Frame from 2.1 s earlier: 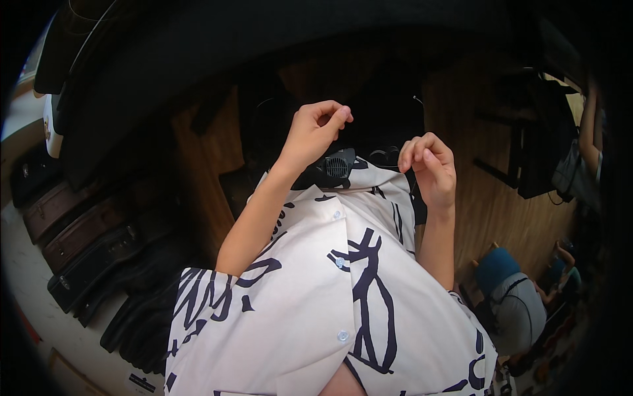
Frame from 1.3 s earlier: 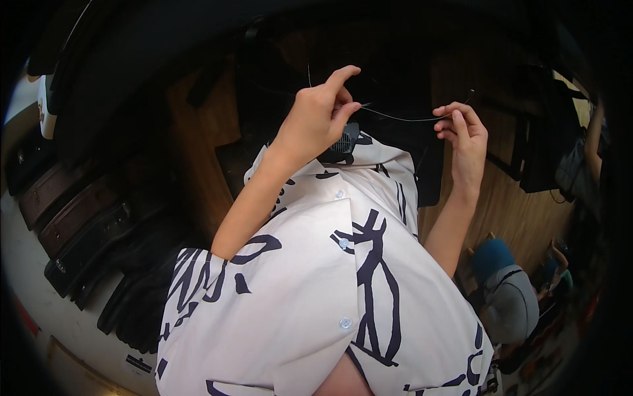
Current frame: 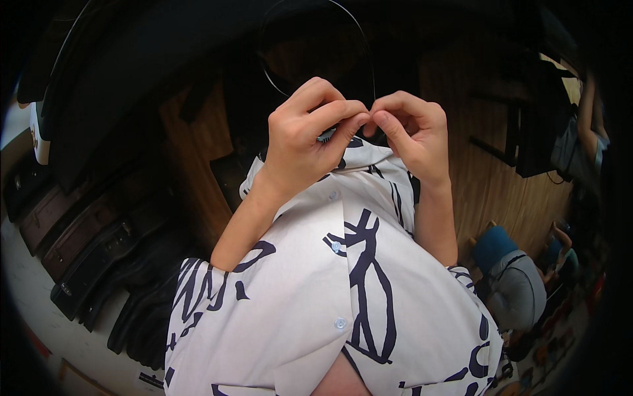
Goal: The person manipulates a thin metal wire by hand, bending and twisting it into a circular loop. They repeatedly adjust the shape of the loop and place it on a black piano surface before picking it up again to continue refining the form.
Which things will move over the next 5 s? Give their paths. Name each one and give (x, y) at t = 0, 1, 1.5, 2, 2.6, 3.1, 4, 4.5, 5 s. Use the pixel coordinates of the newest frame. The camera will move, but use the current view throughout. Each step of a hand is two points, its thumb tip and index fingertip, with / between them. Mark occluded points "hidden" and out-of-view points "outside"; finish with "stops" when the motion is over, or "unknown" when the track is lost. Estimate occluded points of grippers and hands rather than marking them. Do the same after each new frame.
thin metal wire (guitar string): (356, 25) (357, 107) (332, 136) (360, 122) (351, 86) (351, 72) (343, 43) (509, 160) (344, 36)
left hand: (360, 116)/(360, 108) (271, 117)/(262, 111) (284, 79)/(290, 74) (297, 78)/(257, 33) (320, 56)/(334, 50) (347, 84)/(344, 88) (345, 64)/(346, 50) (331, 65)/(339, 55) (309, 51)/(309, 42)
right hand: (378, 113)/(371, 112) (483, 79)/(479, 78) (467, 52)/(451, 56) (446, 1)/outside outside outside outside unknown

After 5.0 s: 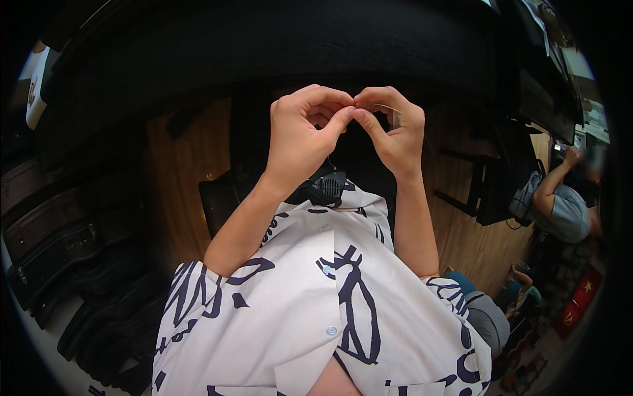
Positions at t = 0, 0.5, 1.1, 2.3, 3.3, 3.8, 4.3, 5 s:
thin metal wire (guitar string): (381, 106) (436, 77) (471, 59) (470, 54) (393, 43) (263, 70) (226, 140) (277, 129)
left hand: (353, 110)/(353, 102) (345, 121)/(361, 117) (351, 102)/(351, 101) (338, 103)/(346, 116) (343, 98)/(340, 108) (338, 96)/(334, 122) (347, 95)/(354, 104) (369, 99)/(368, 102)
right hand: (355, 107)/(357, 98) (370, 98)/(363, 105) (374, 100)/(367, 103) (382, 98)/(370, 103) (354, 109)/(351, 103) (357, 107)/(355, 103) (376, 96)/(374, 94) (375, 102)/(365, 100)

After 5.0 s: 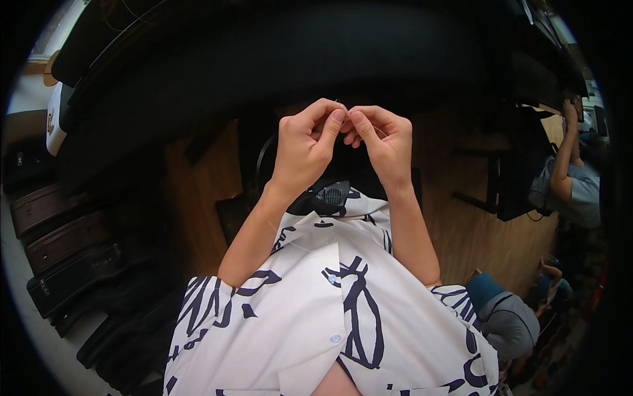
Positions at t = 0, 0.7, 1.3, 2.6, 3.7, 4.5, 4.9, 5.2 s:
thin metal wire (guitar string): (263, 153) (292, 60) (319, 114) (226, 2) (131, 1) outside outside outside
silver wire with ball end (guitar string): hidden hidden hidden hidden hidden outside outside (356, 60)
left hand: (345, 113)/(346, 115) (335, 110)/(329, 139) (316, 106)/(314, 130) (214, 19)/(211, 15) (213, 24)/(211, 23) (208, 28)/(205, 31) (270, 28)/(271, 29) (360, 70)/(359, 59)
right hand: (352, 114)/(344, 113) (345, 118)/(346, 117) (371, 119)/(355, 123) unknown

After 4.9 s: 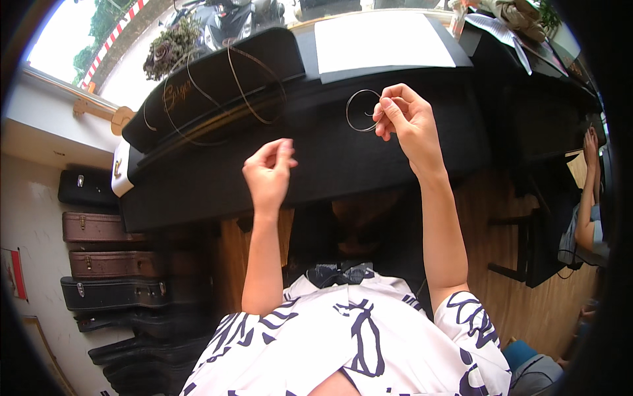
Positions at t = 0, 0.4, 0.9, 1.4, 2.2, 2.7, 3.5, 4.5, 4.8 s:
silver wire with ball end (guitar string): (364, 110) (333, 178) (335, 185) (315, 187) (330, 198) (333, 205) (331, 205) (335, 226) (334, 226)
left hand: (288, 143)/(290, 141) (333, 187)/(336, 176) (322, 194)/(324, 182) (309, 194)/(313, 192) (340, 221)/(333, 207) (342, 230)/(335, 219) (333, 222)/(331, 219) (318, 209)/(319, 196) (319, 218)/(326, 212)
right hand: (383, 97)/(379, 103) (356, 172)/(353, 177) (346, 198)/(343, 204) (328, 195)/(328, 205) (353, 204)/(344, 210) (349, 213)/(347, 226) (343, 223)/(342, 222) (350, 221)/(346, 220) (348, 216)/(343, 216)

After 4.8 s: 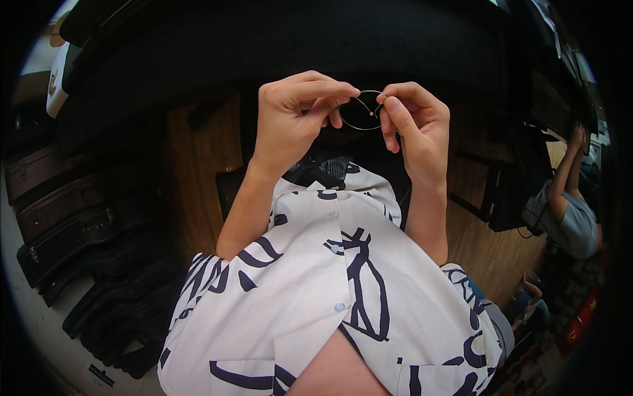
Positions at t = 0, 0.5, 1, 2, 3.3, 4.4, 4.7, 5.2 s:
silver wire with ball end (guitar string): (363, 110) (358, 107) (359, 117) (360, 114) (360, 103) (362, 114) (363, 123) (361, 120)
left hand: (339, 96)/(354, 89) (353, 95)/(352, 85) (343, 96)/(358, 92) (345, 101)/(356, 101) (335, 94)/(343, 84) (342, 97)/(338, 71) (359, 110)/(362, 99) (354, 107)/(359, 94)
right hand: (388, 99)/(379, 99) (375, 106)/(365, 110) (379, 106)/(373, 117) (378, 104)/(374, 114) (386, 93)/(375, 98) (379, 103)/(378, 100) (375, 112)/(372, 106) (393, 99)/(384, 103)

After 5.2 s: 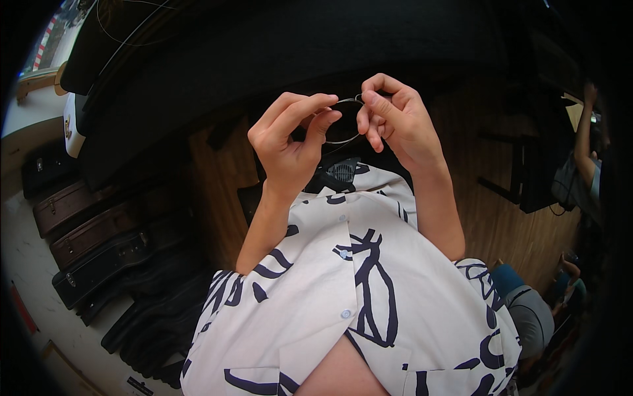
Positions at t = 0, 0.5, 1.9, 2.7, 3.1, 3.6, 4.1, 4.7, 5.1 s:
silver wire with ball end (guitar string): (341, 120) (352, 118) (364, 120) (341, 89) (351, 94) (344, 96) (381, 34) (344, 80) (284, 4)
left hand: (332, 109)/(331, 96) (331, 101)/(332, 92) (345, 118)/(344, 96) (333, 101)/(336, 92) (337, 104)/(340, 96) (336, 102)/(335, 87) (299, 102)/(300, 89) (177, 128)/(173, 125) (170, 127)/(168, 128)
right hand: (369, 92)/(364, 98) (369, 95)/(367, 98) (368, 103)/(367, 99) (392, 138)/(373, 98) (358, 125)/(352, 121) (358, 128)/(355, 131) (435, 75)/(426, 80) (550, 99)/(547, 97) unknown

